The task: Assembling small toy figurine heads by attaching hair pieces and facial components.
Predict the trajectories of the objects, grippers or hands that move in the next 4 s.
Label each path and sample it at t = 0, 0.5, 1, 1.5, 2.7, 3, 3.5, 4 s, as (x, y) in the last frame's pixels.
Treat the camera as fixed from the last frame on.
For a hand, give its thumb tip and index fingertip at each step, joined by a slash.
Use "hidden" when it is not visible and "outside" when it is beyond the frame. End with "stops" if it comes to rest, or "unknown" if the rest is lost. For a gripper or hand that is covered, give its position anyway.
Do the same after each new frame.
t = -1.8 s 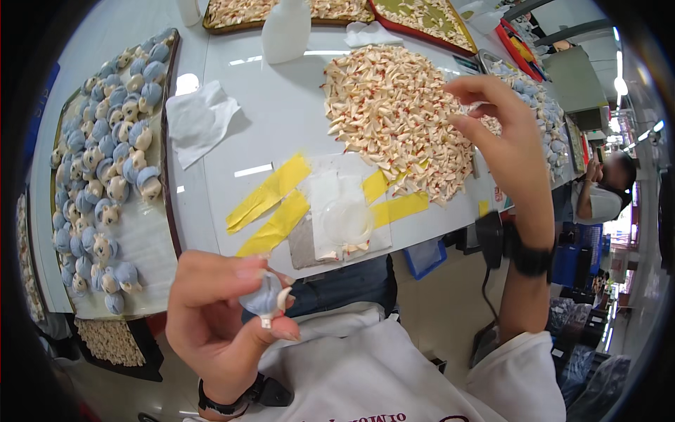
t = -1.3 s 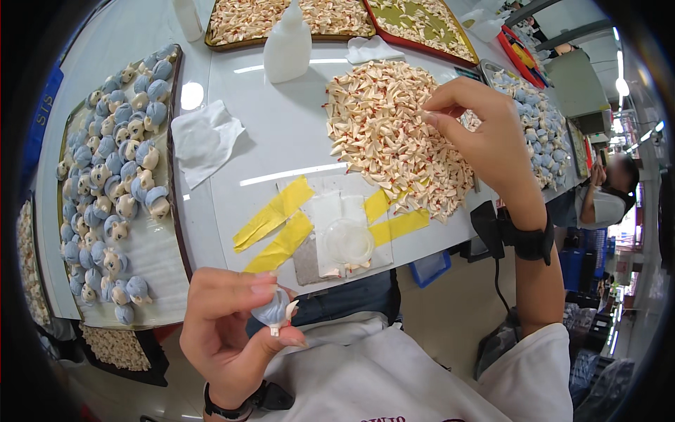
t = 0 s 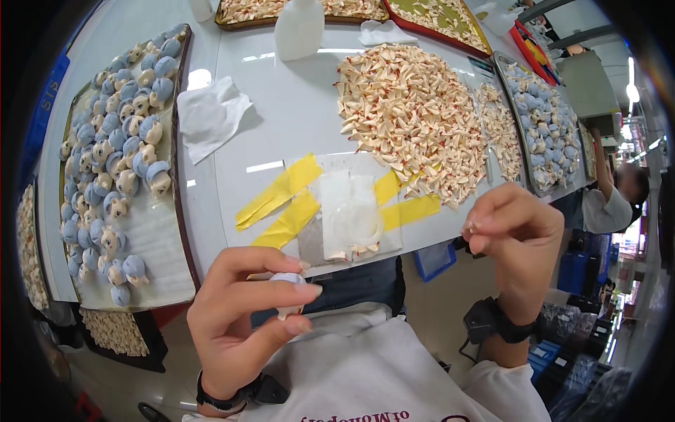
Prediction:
blue-haired figurine head: (288, 291) (282, 301) (290, 302) (325, 315) (518, 180) hidden hidden hidden
cream ear piece with red tip: (468, 229) (369, 214) (366, 226) (340, 321) hidden hidden hidden hidden
left hand: (307, 326)/(292, 285) (308, 339)/(287, 301) (337, 357)/(294, 280) (352, 373)/(306, 280) (231, 321)/(187, 242) (134, 275)/(94, 238) (122, 236)/(92, 198) (109, 255)/(97, 228)
right hand: (468, 239)/(479, 222) (404, 217)/(396, 208) (392, 233)/(393, 224) (350, 317)/(361, 314) (517, 191)/(526, 153) (578, 141)/(588, 121) (543, 156)/(546, 140) (506, 143)/(508, 135)

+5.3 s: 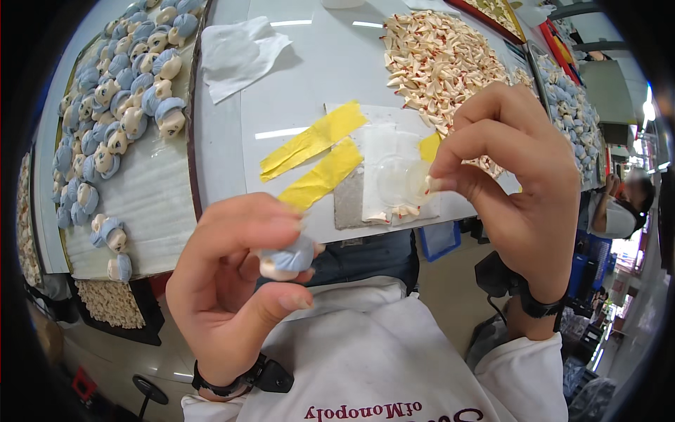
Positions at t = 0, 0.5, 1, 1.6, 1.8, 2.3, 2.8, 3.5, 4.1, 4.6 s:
blue-haired figurine head: (287, 258) (349, 275) (406, 307) (367, 296) (348, 271) (335, 256) (325, 260) (344, 276) (353, 267) (384, 271)
cream ear piece with red tip: (431, 185) (435, 268) (412, 309) (359, 310) (334, 294) (298, 276) (289, 278) hidden hidden hidden
cream ear piece with red tip: hidden hidden hidden hidden hidden hidden hidden (486, 166) (417, 192) (396, 270)
left hand: (310, 295)/(276, 210) (365, 322)/(319, 221) (393, 323)/(387, 277) (405, 355)/(333, 242) (378, 369)/(307, 217) (379, 348)/(301, 217) (366, 318)/(309, 245) (380, 329)/(323, 253) (377, 347)/(324, 238) (403, 339)/(342, 220)
right hand: (459, 176)/(456, 163) (440, 253)/(458, 249) (410, 289)/(442, 302) (519, 163)/(531, 121) (514, 122)/(511, 91) (517, 111)/(520, 105) (540, 121)/(541, 112) (493, 171)/(502, 156) (454, 194)/(447, 188) (398, 284)/(424, 261)

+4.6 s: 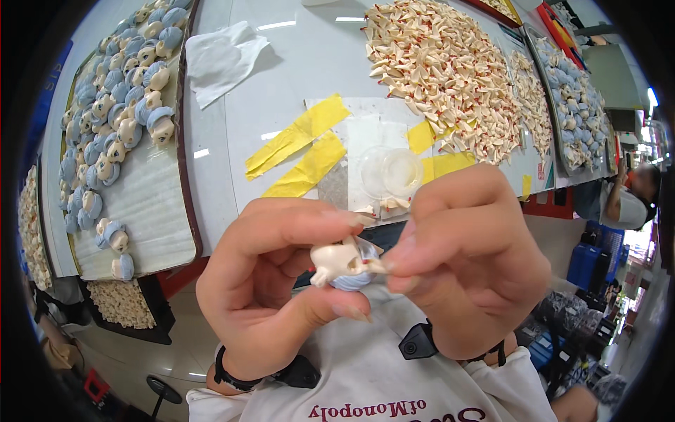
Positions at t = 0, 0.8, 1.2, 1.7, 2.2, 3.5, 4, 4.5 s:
blue-haired figurine head: (344, 264) (380, 269) (397, 271) (400, 270) (578, 137) hidden hidden hidden
cream ear piece with red tip: (374, 265) (377, 279) (378, 286) hidden hidden hidden hidden hidden
left hand: (379, 338)/(321, 213) (383, 304)/(350, 256) (387, 318)/(334, 254) (399, 326)/(349, 276) (253, 314)/(194, 266) (106, 185)/(87, 159) (112, 209)/(98, 189) (80, 241)/(62, 219)
right hand: (378, 279)/(404, 255) (376, 357)/(403, 207) (390, 334)/(407, 205) (384, 319)/(428, 234) (590, 159)/(597, 96) (551, 123)/(553, 114) (548, 123)/(550, 118) (575, 138)/(579, 129)

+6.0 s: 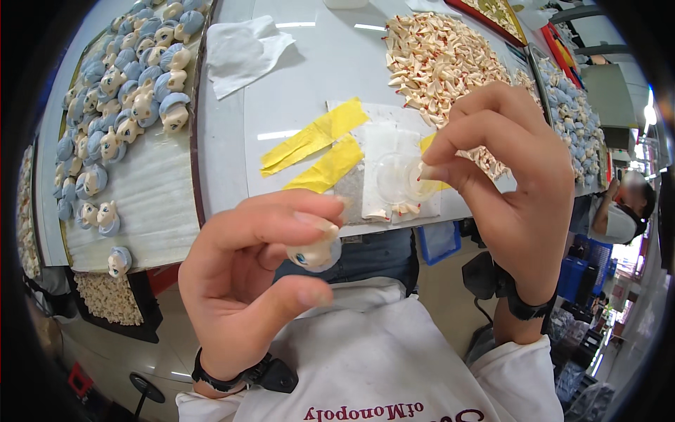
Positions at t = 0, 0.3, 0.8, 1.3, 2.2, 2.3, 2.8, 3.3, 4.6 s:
blue-haired figurine head: (314, 250) (324, 257) (357, 270) (358, 264) (383, 306) (386, 304) (321, 274) (328, 269) (348, 294)
cream ear piece with red tip: (424, 170) (471, 211) (473, 244) (479, 265) (403, 309) (404, 310) (342, 284) (348, 278) hidden
left hand: (341, 289)/(289, 219) (339, 298)/(289, 232) (377, 322)/(333, 237) (381, 303)/(365, 236) (397, 331)/(382, 280) (399, 335)/(385, 293) (355, 317)/(306, 247) (361, 305)/(315, 248) (361, 298)/(366, 268)
right hand: (455, 169)/(457, 156) (473, 215)/(493, 198) (467, 255)/(493, 225) (492, 266)/(496, 236) (398, 291)/(429, 297) (398, 296)/(433, 306) (509, 125)/(507, 106) (494, 124)/(499, 117) (527, 211)/(536, 197)

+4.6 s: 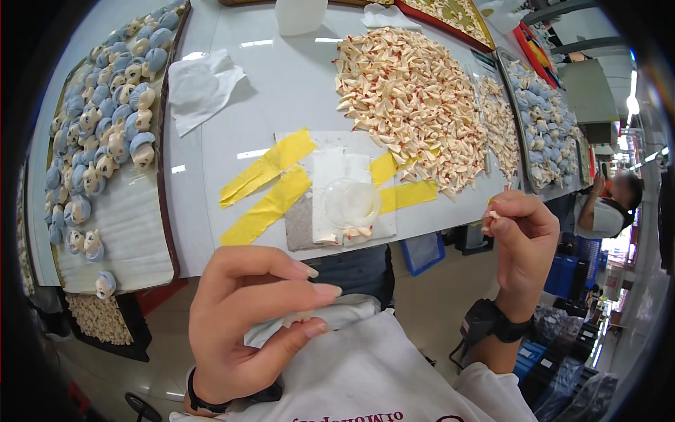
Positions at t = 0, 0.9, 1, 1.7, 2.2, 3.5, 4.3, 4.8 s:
blue-haired figurine head: (298, 315) (313, 329) (312, 327) (303, 302) (303, 295) hidden hidden hidden
cream ear piece with red tip: (494, 215) (369, 215) (367, 213) (320, 301) (327, 296) hidden hidden hidden
left hand: (315, 318)/(309, 292) (326, 358)/(313, 313) (327, 355)/(312, 311) (332, 360)/(280, 266) (338, 323)/(285, 265) (70, 181)/(58, 143) (49, 222)/(48, 216) (222, 320)/(188, 253)
right hand: (491, 221)/(499, 206) (401, 221)/(396, 212) (400, 219)/(394, 211) (344, 297)/(346, 301) (330, 323)/(361, 266) (531, 119)/(529, 103) (511, 112)/(504, 105) (535, 124)/(534, 121)

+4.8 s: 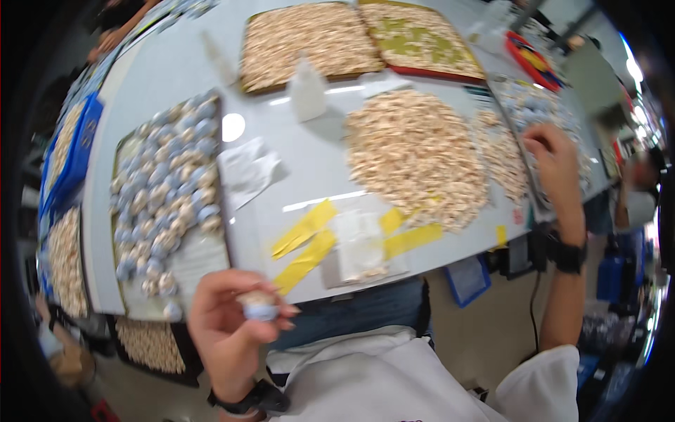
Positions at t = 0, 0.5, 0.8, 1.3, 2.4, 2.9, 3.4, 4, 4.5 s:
blue-haired figurine head: (258, 306) (294, 292) (284, 302) (304, 307) (346, 335) (331, 319) (322, 314) (308, 312) (310, 311)
cream ear piece with red tip: hidden (453, 217) (385, 247) (378, 254) (354, 337) (346, 320) (331, 320) (304, 314) hidden
cream ear piece with red tip: hidden hidden hidden hidden hidden hidden hidden (468, 190) (496, 212)
left hand: (273, 327)/(250, 286) (290, 308)/(290, 267) (291, 322)/(281, 277) (316, 336)/(297, 279) (362, 356)/(339, 316) (353, 336)/(330, 297) (338, 326)/(322, 299) (331, 329)/(306, 293) (328, 327)/(311, 311)
right hand: (532, 142)/(531, 139) (463, 211)/(461, 202) (404, 239)/(397, 232) (401, 241)/(390, 235) (355, 332)/(369, 326) (412, 266)/(418, 240) (440, 168)/(436, 160) (479, 197)/(476, 186) (494, 216)/(499, 205)

